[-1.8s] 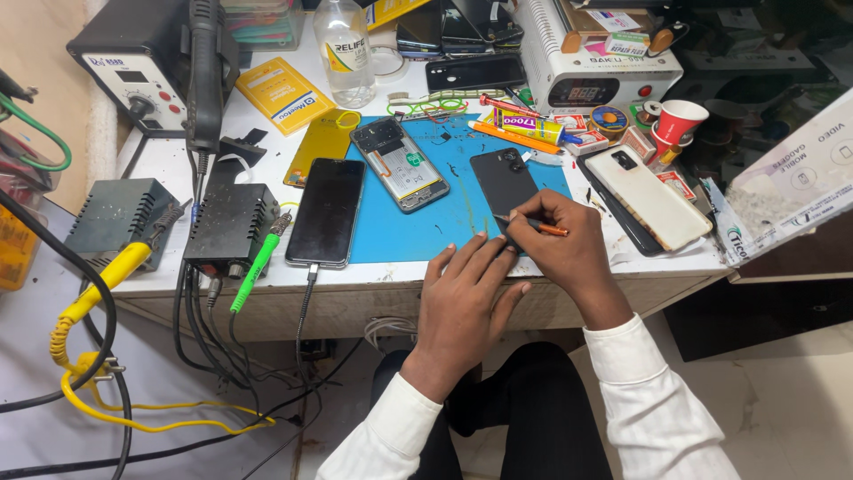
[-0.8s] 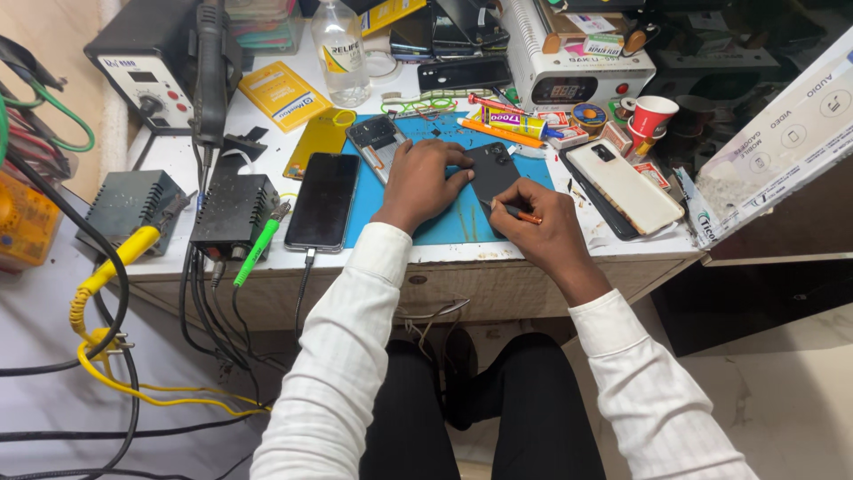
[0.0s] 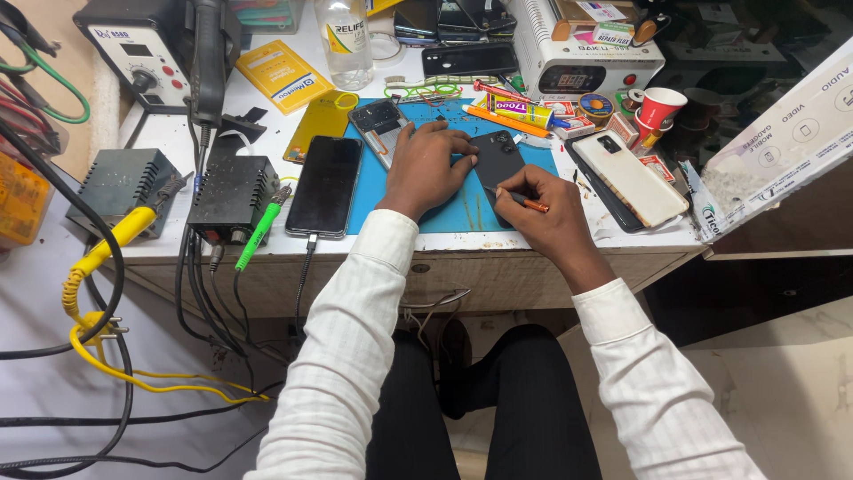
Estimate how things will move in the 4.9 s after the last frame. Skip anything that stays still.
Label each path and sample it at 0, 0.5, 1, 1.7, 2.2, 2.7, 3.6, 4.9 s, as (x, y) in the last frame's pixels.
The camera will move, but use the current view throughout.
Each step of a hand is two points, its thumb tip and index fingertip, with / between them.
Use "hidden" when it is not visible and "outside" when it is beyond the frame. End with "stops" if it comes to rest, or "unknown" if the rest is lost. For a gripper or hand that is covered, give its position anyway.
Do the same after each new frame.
left hand: (470, 160)/(473, 155) (468, 161)/(474, 155) (481, 191)/(486, 177) (467, 179)/(481, 169) (457, 109)/(452, 123) (450, 98)/(431, 118) (468, 158)/(471, 127) (459, 161)/(474, 145)
right hand: (501, 195)/(505, 194) (497, 193)/(501, 192) (498, 190)/(502, 191) (506, 176)/(503, 171) (511, 174)/(507, 164) (506, 184)/(510, 180) (497, 188)/(502, 187) (491, 185)/(497, 186)

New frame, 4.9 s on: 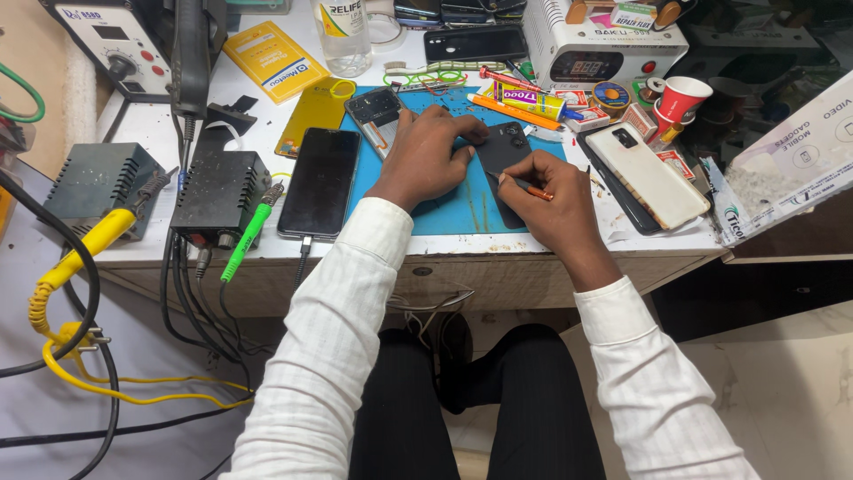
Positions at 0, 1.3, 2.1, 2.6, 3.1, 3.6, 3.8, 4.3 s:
orange-handled craft knife: (522, 185) (524, 184) (542, 177) (532, 185) (533, 185) (529, 174) stops
left hand: (468, 154)/(484, 137) (472, 157)/(485, 141) (477, 167)/(486, 167) (466, 126)/(475, 120) (443, 92)/(452, 99) (437, 88)/(419, 92) (458, 126)/(456, 80) (472, 153)/(477, 114)
right hand: (503, 181)/(509, 182) (504, 178)/(509, 180) (519, 167)/(524, 160) (509, 168)/(503, 164) (511, 167)/(504, 166) (507, 169)/(511, 164) (505, 169)/(508, 168) (501, 171)/(509, 173)

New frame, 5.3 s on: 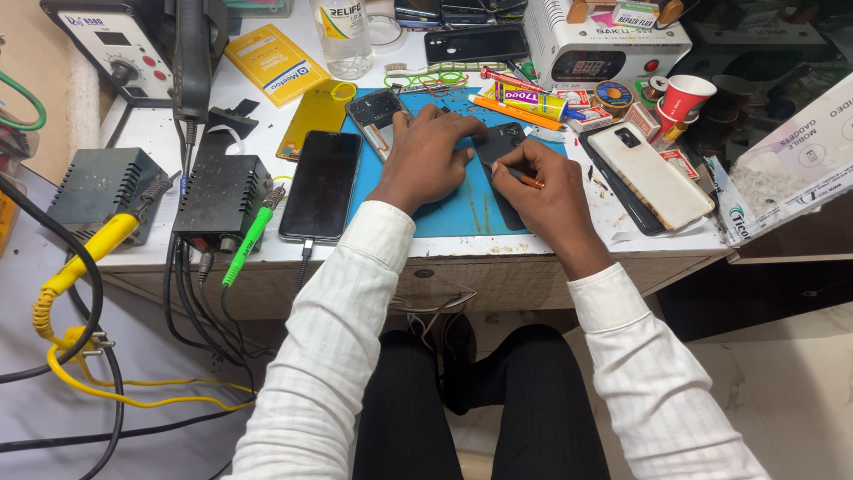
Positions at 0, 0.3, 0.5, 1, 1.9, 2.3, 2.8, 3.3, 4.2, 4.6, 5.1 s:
orange-handled craft knife: (517, 175) (516, 173) (528, 166) (538, 163) (526, 169) (523, 170) (524, 178) (529, 173) (526, 172) (526, 170) (537, 165)
left hand: (471, 156)/(483, 136) (476, 162)/(485, 152) (475, 159)/(486, 147) (474, 155)/(485, 148) (429, 86)/(429, 91) (458, 112)/(441, 93) (480, 153)/(480, 142) (468, 146)/(473, 138) (474, 149)/(479, 143) (476, 151)/(479, 143) (481, 163)/(486, 151)
right hand: (496, 169)/(503, 173) (494, 166)/(501, 168) (507, 156)/(510, 160) (517, 150)/(518, 155) (509, 159)/(508, 157) (505, 166)/(512, 161) (500, 172)/(507, 175) (506, 164)/(509, 169) (503, 164)/(507, 169) (503, 160)/(507, 165) (516, 153)/(516, 155)

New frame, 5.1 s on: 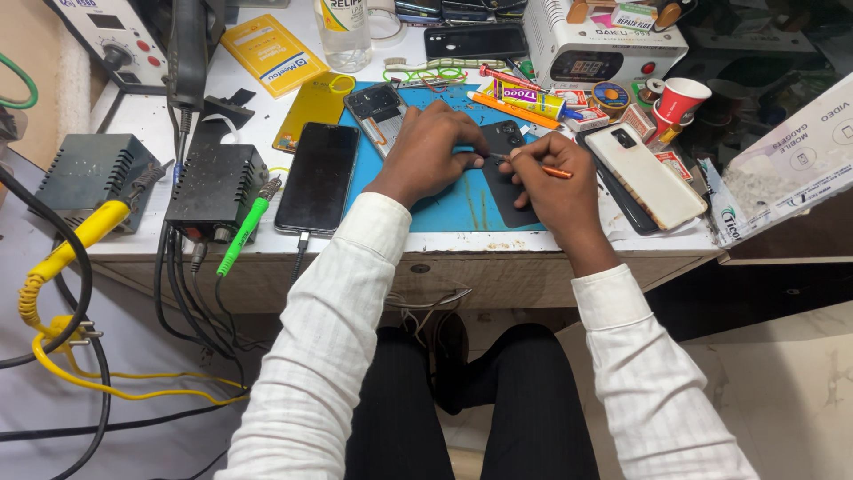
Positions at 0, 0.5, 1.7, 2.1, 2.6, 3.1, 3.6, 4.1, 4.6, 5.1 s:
orange-handled craft knife: (536, 165) (561, 154) (544, 161) (528, 169) (525, 170) (529, 170) (543, 164) (533, 171) (532, 171) (525, 170)
dark grey phone back cover: (513, 173) (515, 172) (515, 173) (514, 174) (508, 174) (509, 174) (530, 183) stops
left hand: (480, 162)/(485, 150) (500, 161)/(495, 147) (472, 149)/(478, 149) (461, 144)/(473, 137) (453, 85)/(457, 95) (444, 86)/(429, 87) (476, 146)/(482, 124) (477, 152)/(484, 133) (476, 153)/(485, 139) (474, 154)/(485, 141)
right hand: (516, 153)/(516, 155) (542, 132)/(547, 133) (524, 146)/(527, 146) (504, 152)/(505, 151) (503, 150)/(498, 156) (508, 157)/(512, 157) (520, 160)/(517, 159) (507, 169)/(514, 173) (506, 168)/(513, 171) (500, 166)/(505, 168)

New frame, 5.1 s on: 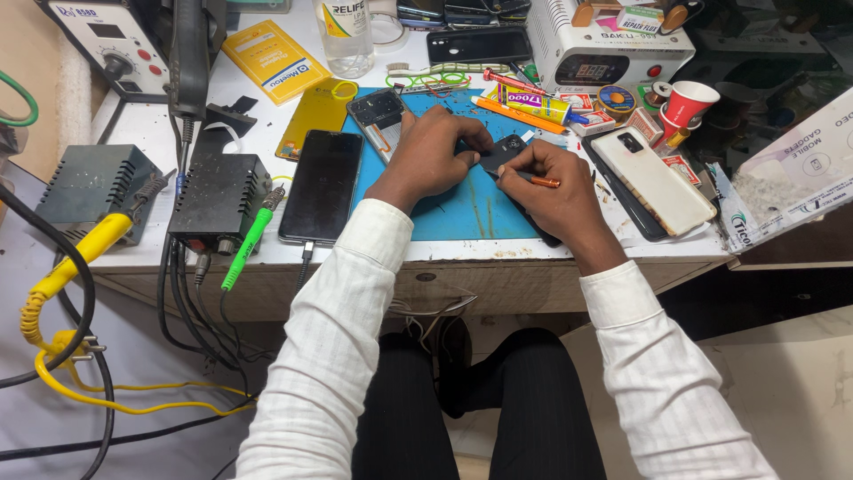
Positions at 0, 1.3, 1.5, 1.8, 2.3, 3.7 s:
left hand: (477, 162)/(488, 148) (483, 172)/(488, 162) (485, 174)/(486, 165) (483, 169)/(483, 161) (471, 146)/(480, 153) (448, 75)/(437, 104)
right hand: (503, 174)/(508, 176) (503, 171)/(511, 176) (501, 171)/(510, 175) (505, 169)/(509, 170) (517, 160)/(521, 160) (514, 162)/(516, 163)

